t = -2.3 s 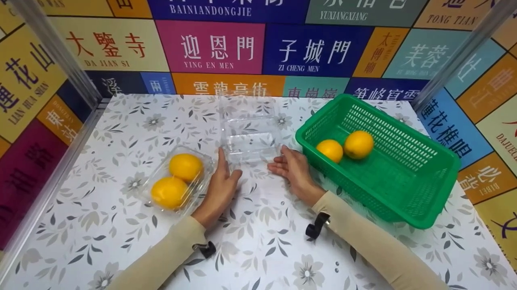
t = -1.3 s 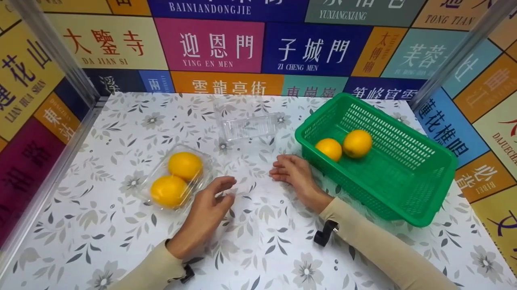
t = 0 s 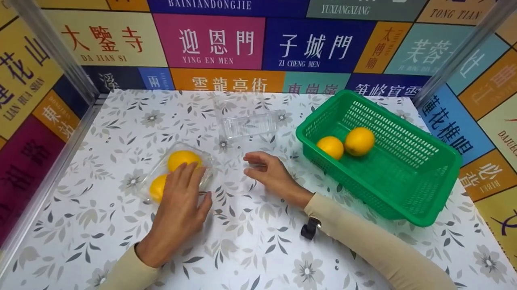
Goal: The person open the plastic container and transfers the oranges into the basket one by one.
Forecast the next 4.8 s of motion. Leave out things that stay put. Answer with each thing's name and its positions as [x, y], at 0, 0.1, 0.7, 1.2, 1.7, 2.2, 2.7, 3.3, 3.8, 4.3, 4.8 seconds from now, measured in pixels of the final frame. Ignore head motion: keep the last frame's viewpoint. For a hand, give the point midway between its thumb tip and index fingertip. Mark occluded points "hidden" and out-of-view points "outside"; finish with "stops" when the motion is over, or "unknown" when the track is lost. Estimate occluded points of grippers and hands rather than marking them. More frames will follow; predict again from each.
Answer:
clear plastic clamshell container: [176, 176] [176, 176] [176, 176] [176, 176] [178, 176] [178, 177] [182, 178] [194, 179] [210, 183] [224, 185] [240, 188]
orange: [162, 188] [162, 188] [162, 188] [162, 188] [175, 187] [174, 188] [176, 188] [188, 188] [202, 192] [216, 193] [228, 195]
orange: [184, 164] [184, 164] [184, 164] [184, 164] [186, 164] [186, 164] [191, 166] [206, 168] [221, 172] [237, 176] [256, 183]
left hand: [212, 177] [206, 177] [195, 181] [189, 185] [187, 188] [187, 190] [190, 190] [202, 193] [215, 197] [226, 198] [242, 201]
right hand: [250, 160] [247, 159] [234, 161] [228, 159] [218, 158] [215, 159] [221, 162] [234, 169] [248, 176] [261, 185] [280, 198]

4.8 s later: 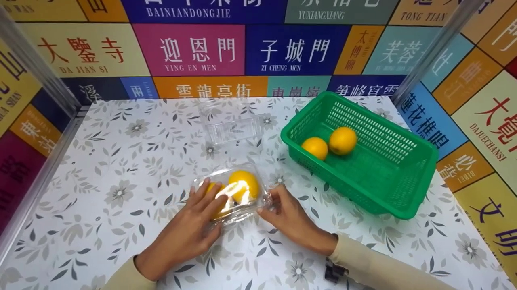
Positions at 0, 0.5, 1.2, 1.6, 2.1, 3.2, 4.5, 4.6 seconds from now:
clear plastic clamshell container: [227, 193] [246, 198] [260, 204] [263, 206] [263, 204] stops
orange: [213, 200] [231, 202] [245, 206] [249, 209] [248, 208] [245, 206] stops
orange: [243, 187] [261, 194] [275, 200] [279, 202] [278, 201] [275, 199] stops
left hand: [230, 206] [245, 210] [257, 215] [261, 218] [261, 217] [261, 215] [263, 208] [263, 208]
right hand: [267, 200] [283, 210] [295, 218] [299, 222] [297, 219] [293, 202] stops

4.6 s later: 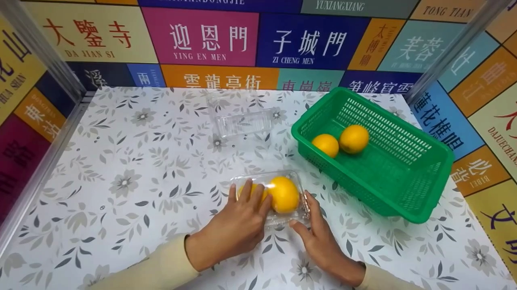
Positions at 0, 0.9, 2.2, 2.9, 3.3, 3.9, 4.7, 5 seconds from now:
left hand: [271, 205] [268, 205] [256, 154] [237, 140] [232, 141] [230, 146] [227, 165] [227, 173]

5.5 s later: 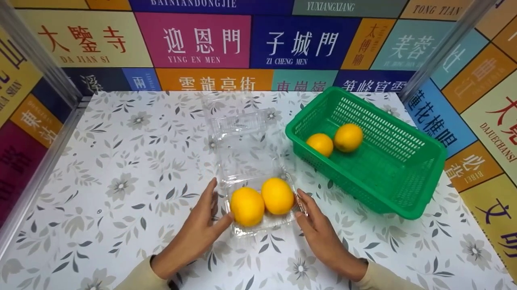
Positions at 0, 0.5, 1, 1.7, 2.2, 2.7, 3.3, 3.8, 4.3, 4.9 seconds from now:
orange: [247, 207] [247, 207] [247, 207] [247, 207] [247, 207] [247, 207] [248, 206] [247, 206] [246, 202] [250, 192]
left hand: [230, 190] [237, 203] [242, 207] stops
right hand: [301, 194] [301, 195] [301, 195] [302, 192] [283, 200] [260, 204] [252, 204] [249, 203] [249, 199] [254, 189]

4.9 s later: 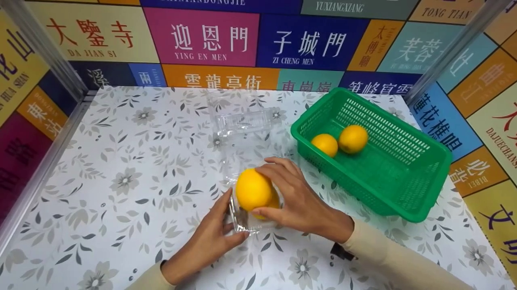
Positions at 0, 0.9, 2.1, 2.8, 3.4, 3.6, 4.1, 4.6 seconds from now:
orange: [254, 190] [290, 170] [332, 159] [353, 154] [361, 156] [362, 157] [362, 161] [360, 164]
right hand: [259, 188] [295, 167] [334, 153] [355, 147] [361, 150] [363, 150] [361, 154] [360, 162]

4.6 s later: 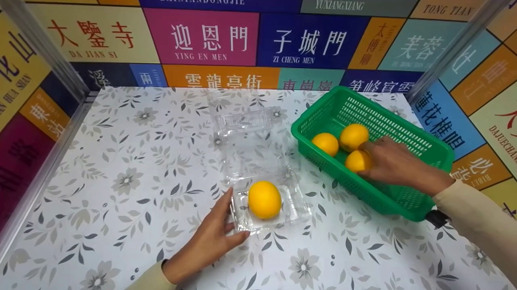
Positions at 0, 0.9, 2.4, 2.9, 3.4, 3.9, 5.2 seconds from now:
orange: [360, 163] [360, 167] [377, 171] stops
right hand: [361, 160] [357, 158] [313, 161] [296, 179] [283, 190] [272, 194] [264, 197]

